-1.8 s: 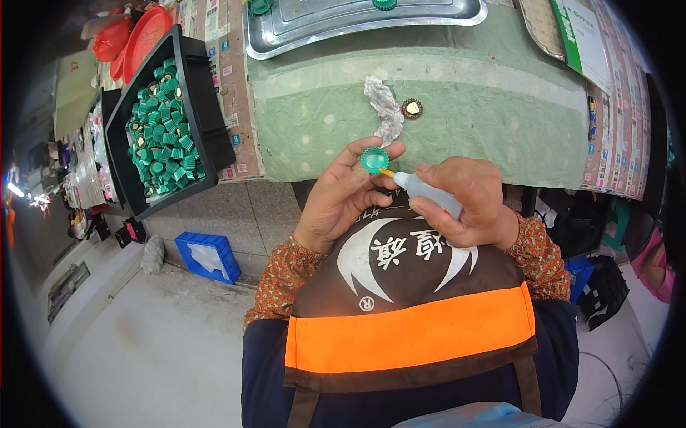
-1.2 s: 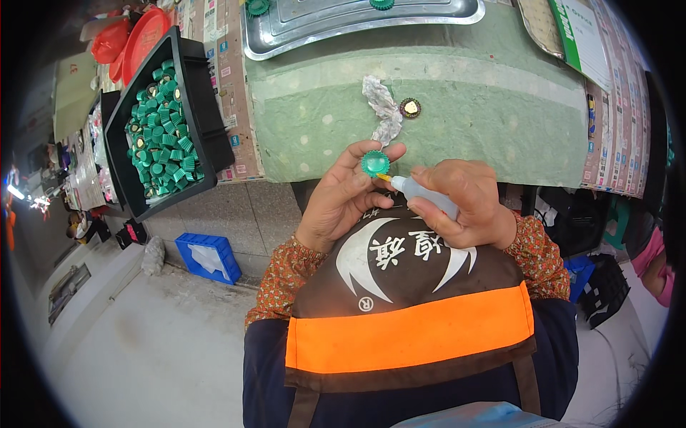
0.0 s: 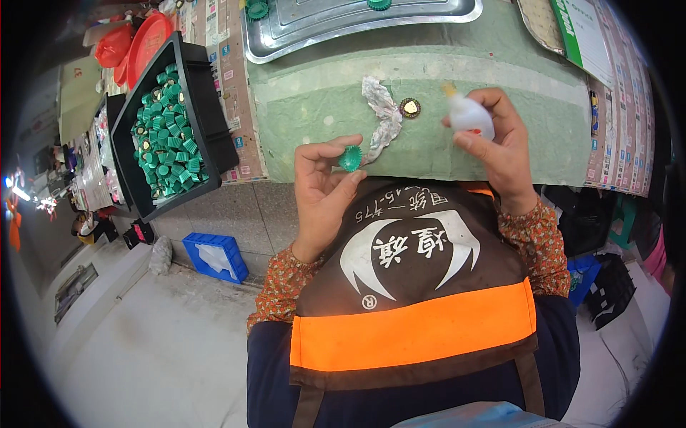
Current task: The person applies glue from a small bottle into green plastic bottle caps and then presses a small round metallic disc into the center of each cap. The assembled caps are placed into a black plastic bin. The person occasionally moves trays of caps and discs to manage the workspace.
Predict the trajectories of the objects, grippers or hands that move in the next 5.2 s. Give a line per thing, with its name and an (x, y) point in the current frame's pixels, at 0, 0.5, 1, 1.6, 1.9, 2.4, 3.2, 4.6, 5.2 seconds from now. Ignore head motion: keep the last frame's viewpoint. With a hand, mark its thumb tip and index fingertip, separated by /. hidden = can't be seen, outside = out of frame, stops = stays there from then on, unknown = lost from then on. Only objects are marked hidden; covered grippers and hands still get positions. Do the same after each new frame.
green plastic bottle cap: (350, 158) (352, 157) (345, 151) (360, 156) (365, 162) (372, 165) (369, 159) (395, 158) (396, 159)
small glue bottle with yellow nozzle: (469, 118) (509, 85) stops
round dark and gold metallic disc: (409, 108) (409, 108) (409, 107) (394, 141) (375, 165) (378, 168) (366, 157) (394, 156) (395, 155)
left hand: (358, 173)/(337, 149) (360, 172)/(339, 148) (348, 166)/(341, 132) (350, 168)/(360, 135) (361, 172)/(368, 140) (368, 176)/(374, 144) (373, 156)/(376, 128) (392, 167)/(393, 139) (389, 164)/(392, 139)
right hand: (458, 133)/(462, 103) (487, 72)/(500, 42) (433, 126)/(424, 103) (406, 156)/(399, 128) (387, 179)/(376, 152) (392, 182)/(376, 152) (395, 178)/(394, 152) (411, 183)/(415, 159) (411, 184)/(415, 160)

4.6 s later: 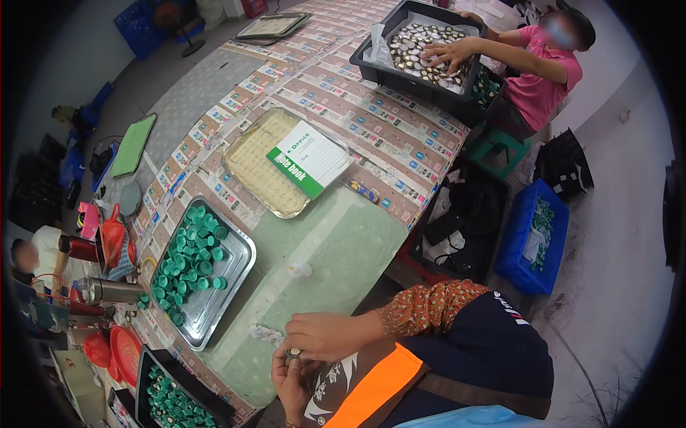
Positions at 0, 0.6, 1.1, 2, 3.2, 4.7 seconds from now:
right hand: (308, 358)/(294, 348) (309, 359)/(294, 349) (309, 356)/(293, 347) (310, 347)/(291, 339) (309, 351)/(296, 343) (304, 359)/(307, 353)

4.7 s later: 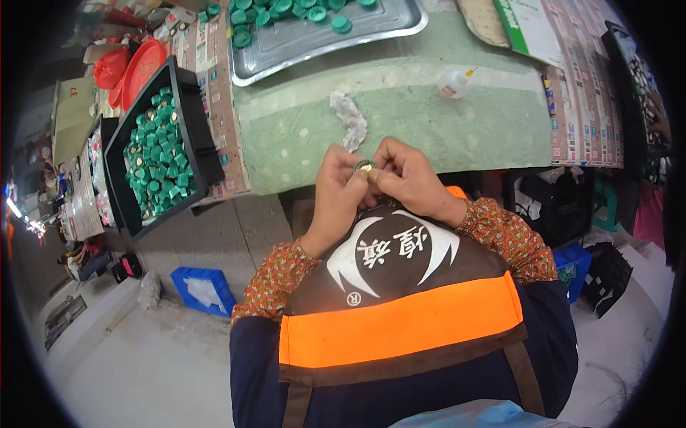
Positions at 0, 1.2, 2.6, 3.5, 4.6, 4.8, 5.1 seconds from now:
green and white notebook: (530, 27) (523, 2) outside stops
black bin of metallic discs with white liner: (643, 96) (643, 96) hidden (638, 80) (593, 20) (599, 24) (594, 13)
left hand: (361, 167)/(359, 163) (160, 144)/(158, 128) outside (621, 72)/(589, 49) (546, 36)/(533, 31) (578, 41)/(587, 23) (552, 24)/(567, 18)
right hand: (368, 174)/(374, 170) (549, 43)/(542, 23) (653, 150)/(648, 145) (643, 131)/(637, 118) unknown

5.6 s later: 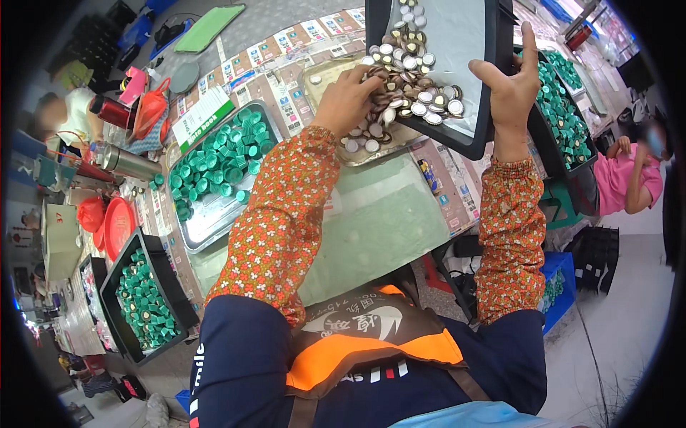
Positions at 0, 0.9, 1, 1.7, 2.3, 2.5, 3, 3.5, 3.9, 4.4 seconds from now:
black bin of metallic discs with white liner: (439, 62) (428, 44) (428, 52) (442, 61) (495, 65) (494, 62) (538, 49) (604, 77) stops
left hand: (367, 99)/(378, 89) (381, 91)/(396, 79) (369, 92)/(381, 83) (372, 99)/(381, 91) (293, 82)/(301, 76) (265, 94)/(276, 84) (187, 170)/(197, 160) (163, 264)/(169, 254) (166, 304)/(171, 295) (180, 318)/(183, 310)
right hand: (478, 60)/(519, 26) (474, 68)/(517, 29) (490, 60)/(528, 25) (489, 68)/(521, 34) (544, 104)/(540, 97) (548, 117)/(543, 112) (584, 102)/(576, 90) (495, 95)/(491, 82) (334, 130)/(323, 110) (379, 90)/(379, 81)

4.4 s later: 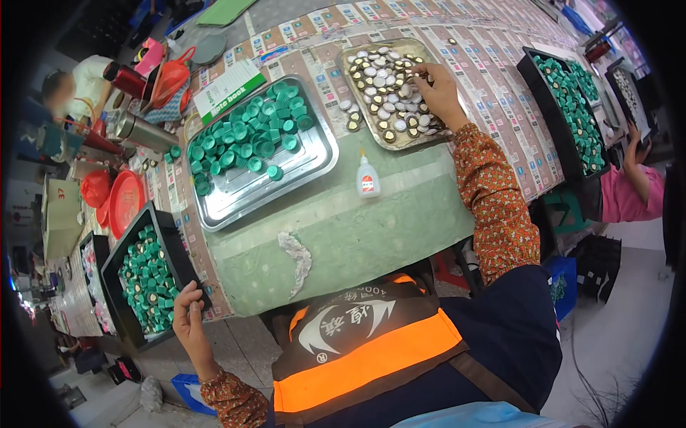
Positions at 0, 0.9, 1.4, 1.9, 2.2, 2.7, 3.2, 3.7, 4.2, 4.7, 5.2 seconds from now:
steel tray of green caps: (260, 152) (260, 152) (260, 152) (260, 152) (260, 152) (260, 152) (260, 152) (260, 152) (260, 152) (245, 147) (249, 151)
round white-backed metallic disc: (345, 105) (345, 105) (345, 105) (337, 112) (331, 147) (320, 226) stops
round white-backed metallic disc: hidden hidden hidden hidden hidden hidden (335, 110) (337, 102) (320, 235) stops
round dark and gold metallic disc: (353, 125) (353, 125) (353, 125) (353, 125) (353, 125) (353, 125) (353, 125) (353, 125) (353, 125) (353, 125) (335, 115)
left hand: (194, 302)/(197, 293) (204, 308)/(208, 302) (209, 301)/(213, 293) (210, 308)/(213, 300) (211, 308)/(214, 299) (215, 305)/(219, 296) (222, 314)/(226, 305) (253, 186)/(252, 168) (300, 170)/(286, 135) (262, 160)/(265, 146) (269, 177)/(275, 163)
right hand: (418, 79)/(418, 70) (455, 52)/(450, 45) (385, 96)/(373, 88) (356, 120)/(344, 111) (351, 121)/(349, 111) (349, 137)/(339, 117) (339, 113)/(323, 98) (340, 113)/(339, 106) (339, 163)/(337, 145) (316, 105)/(307, 95) (334, 123)/(322, 111)

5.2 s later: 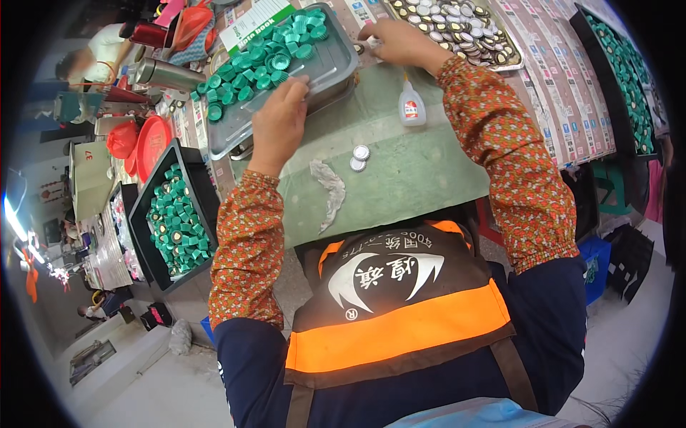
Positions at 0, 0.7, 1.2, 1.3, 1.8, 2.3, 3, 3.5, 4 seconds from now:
small glue bottle with yellow nozzle: (412, 106) (410, 104) (409, 103) (412, 103) (371, 182) (284, 267) (293, 287) (303, 285) (307, 284)
steel tray of green caps: (277, 77) (283, 93) stops
small blue and yellow lighter: (512, 108) (512, 108) (512, 108) (512, 108) (512, 108) (524, 90) (287, 271) (290, 258) (291, 259)
round white-backed metallic disc: (359, 48) (355, 96) (351, 143) stops
round dark and gold metallic disc: (373, 42) (354, 107) (336, 170) stops
left hand: (300, 104)/(306, 88) (299, 135)/(291, 109) (301, 140)/(293, 110) (312, 143)/(303, 111) (372, 171)/(380, 155) (290, 264)/(281, 248) (301, 283)/(292, 275) (310, 283)/(304, 277) (314, 283)/(308, 277)
right hand: (372, 50)/(358, 38) (369, 109)/(357, 105) (411, 105)/(419, 80) (410, 108)/(421, 80) (405, 178)/(407, 133) (521, 99)/(524, 88) (274, 263)/(295, 274) (289, 262)/(295, 254) (290, 264)/(297, 256)

